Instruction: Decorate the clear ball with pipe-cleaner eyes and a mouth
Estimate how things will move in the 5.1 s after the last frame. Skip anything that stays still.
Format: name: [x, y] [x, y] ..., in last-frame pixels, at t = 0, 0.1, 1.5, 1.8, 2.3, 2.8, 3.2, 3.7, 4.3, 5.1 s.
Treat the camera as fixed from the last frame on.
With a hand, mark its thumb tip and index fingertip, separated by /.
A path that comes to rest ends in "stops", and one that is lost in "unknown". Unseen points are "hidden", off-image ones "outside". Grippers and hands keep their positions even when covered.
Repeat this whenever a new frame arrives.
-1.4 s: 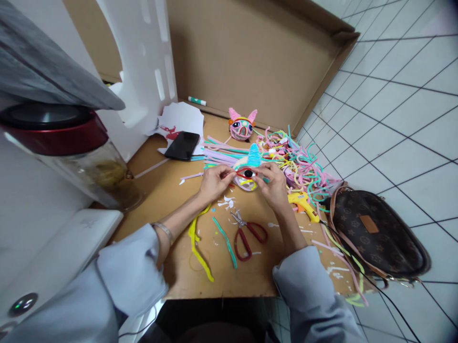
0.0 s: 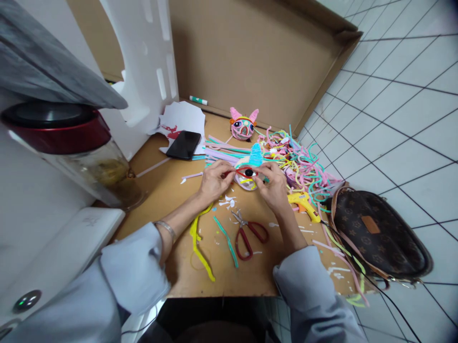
right hand: [253, 175]/[250, 170] [253, 175]/[250, 170] [253, 176]/[249, 170] [253, 175]/[249, 170] [253, 177]/[249, 170] [253, 177]/[249, 170] [253, 177]/[249, 170] [253, 176]/[249, 169] [255, 174]/[252, 169] [257, 170]/[261, 168]

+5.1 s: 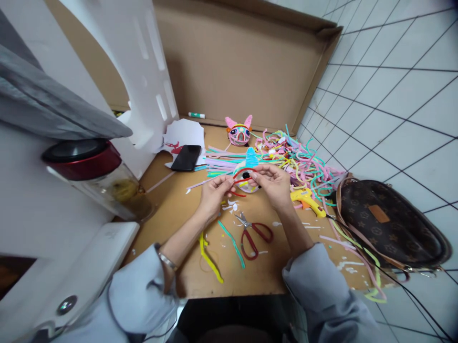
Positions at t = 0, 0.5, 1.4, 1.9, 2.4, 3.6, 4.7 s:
red pipe-cleaner eye loop: [242, 175] [243, 176] [243, 177] [235, 183] [235, 183] [225, 171] [214, 164]
red-handled scissors: [252, 233] [252, 233] [252, 233] [252, 233] [252, 233] [252, 233] [240, 216]
left hand: [237, 179]/[233, 183] [236, 180]/[231, 182] [239, 182]/[234, 189] [233, 182]/[230, 185] [234, 183]/[232, 187] [235, 178]/[234, 179] [220, 171]/[220, 175]
right hand: [250, 172]/[255, 170] [249, 173]/[255, 172] [250, 172]/[255, 171] [238, 184]/[236, 184] [236, 186]/[232, 192] [233, 185]/[230, 190] [237, 219]/[237, 200]

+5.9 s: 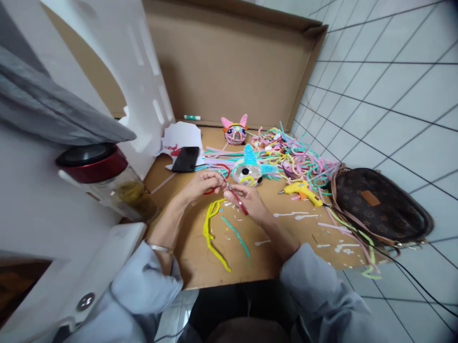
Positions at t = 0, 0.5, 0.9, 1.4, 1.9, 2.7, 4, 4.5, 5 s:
red pipe-cleaner eye loop: [223, 171] [223, 170] [222, 171] [222, 171] [212, 185] [224, 180] [232, 178] [239, 174] [242, 171]
red-handled scissors: [236, 198] [236, 198] [238, 198] [237, 198] [243, 206] [259, 225] stops
left hand: [222, 184]/[222, 187] [223, 183]/[221, 186] [222, 183]/[221, 187] [221, 184]/[221, 188] [220, 172]/[220, 177] [226, 170]/[226, 172] [228, 172]/[224, 173] [233, 173]/[229, 175] [234, 171]/[231, 172]
right hand: [219, 195]/[220, 196] [222, 195]/[220, 195] [222, 195]/[221, 196] [222, 196]/[223, 197] [235, 211]/[237, 200] [233, 179]/[229, 176] [238, 181]/[241, 175] [251, 174]/[245, 173] [251, 173]/[246, 166]

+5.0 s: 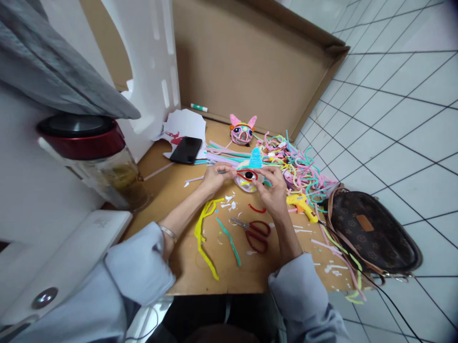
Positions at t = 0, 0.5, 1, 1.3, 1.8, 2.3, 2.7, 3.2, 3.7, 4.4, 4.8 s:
red pipe-cleaner eye loop: [246, 174] [246, 174] [245, 174] [245, 174] [246, 175] [243, 178] [236, 201] [237, 227] [241, 226] [249, 226] [234, 220]
short curved red pipe cleaner: hidden hidden hidden hidden hidden hidden hidden hidden hidden [406, 121] [356, 132]
left hand: [238, 173]/[234, 173] [239, 173]/[235, 173] [239, 173]/[236, 172] [239, 173]/[237, 172] [237, 172]/[238, 172] [238, 172]/[236, 173] [247, 181]/[239, 183] [260, 208]/[253, 217] [260, 207]/[255, 219] [263, 205]/[257, 212] [259, 199]/[251, 206]
right hand: [255, 179]/[252, 171] [254, 179]/[250, 171] [253, 180]/[249, 172] [253, 180]/[249, 173] [254, 179]/[250, 173] [249, 181]/[244, 181] [288, 156]/[282, 154] [285, 141]/[288, 141] [306, 126]/[301, 127] [374, 76]/[349, 86] [313, 129]/[309, 131]

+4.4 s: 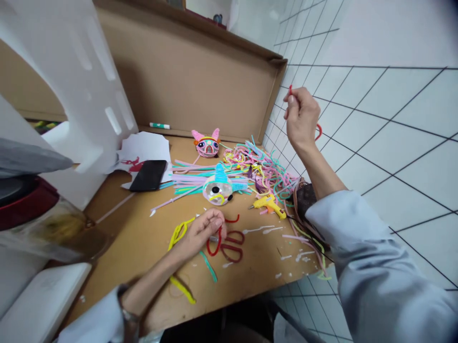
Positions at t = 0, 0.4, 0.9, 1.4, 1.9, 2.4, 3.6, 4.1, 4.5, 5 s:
red pipe-cleaner eye loop: [214, 243] [198, 242] [196, 225] [196, 232] [195, 240] [189, 240] [190, 223] [194, 217] [203, 216] [196, 218]
long red pipe cleaner: hidden hidden hidden hidden [282, 125] [304, 204] [237, 217] [224, 213] [232, 211] [232, 213]
short curved red pipe cleaner: [318, 130] [296, 137] hidden hidden hidden hidden [290, 233] stops
left hand: [224, 220]/[222, 226] [219, 216]/[217, 222] [214, 218]/[212, 229] [217, 218]/[214, 228] [215, 215]/[213, 220] [213, 214]/[211, 216] [197, 199]/[203, 201] [192, 196]/[199, 197] [205, 206]/[205, 211] [185, 189]/[184, 176]
right hand: [291, 95]/[279, 101] [265, 136]/[264, 138] [248, 157]/[250, 155] [261, 137]/[262, 137] [284, 122]/[284, 123] [272, 175]/[283, 199] [214, 217]/[212, 227] [194, 211]/[199, 225] [204, 210]/[207, 224] [205, 221]/[207, 233]

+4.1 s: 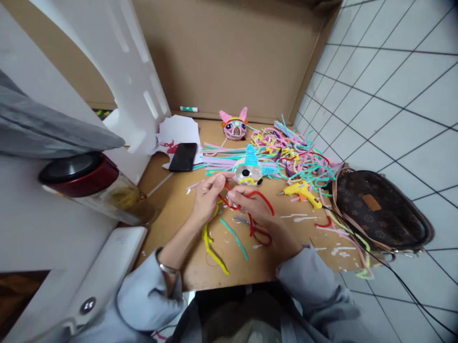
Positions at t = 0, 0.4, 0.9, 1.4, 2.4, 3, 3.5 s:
red pipe-cleaner eye loop: [228, 198] [235, 197] [229, 199] [233, 196] [243, 174] [247, 169] [249, 170]
long red pipe cleaner: [258, 197] [265, 196] [266, 198] [267, 195] [272, 186] [280, 185] [280, 184]
bundle of straight pastel pipe cleaners: [222, 161] [222, 161] [222, 161] [224, 159] [214, 127] [227, 153] [194, 134]
left hand: [225, 177]/[231, 179] [238, 188]/[237, 193] [217, 170]/[215, 157] [224, 171]/[221, 160] [203, 163]/[200, 161] [213, 167]/[213, 166] [185, 165]/[182, 162]
right hand: [227, 192]/[232, 206] [237, 192]/[240, 206] [238, 202]/[240, 215] [241, 198]/[241, 211] [250, 180]/[244, 189] [256, 178]/[250, 187] [259, 176]/[251, 185]

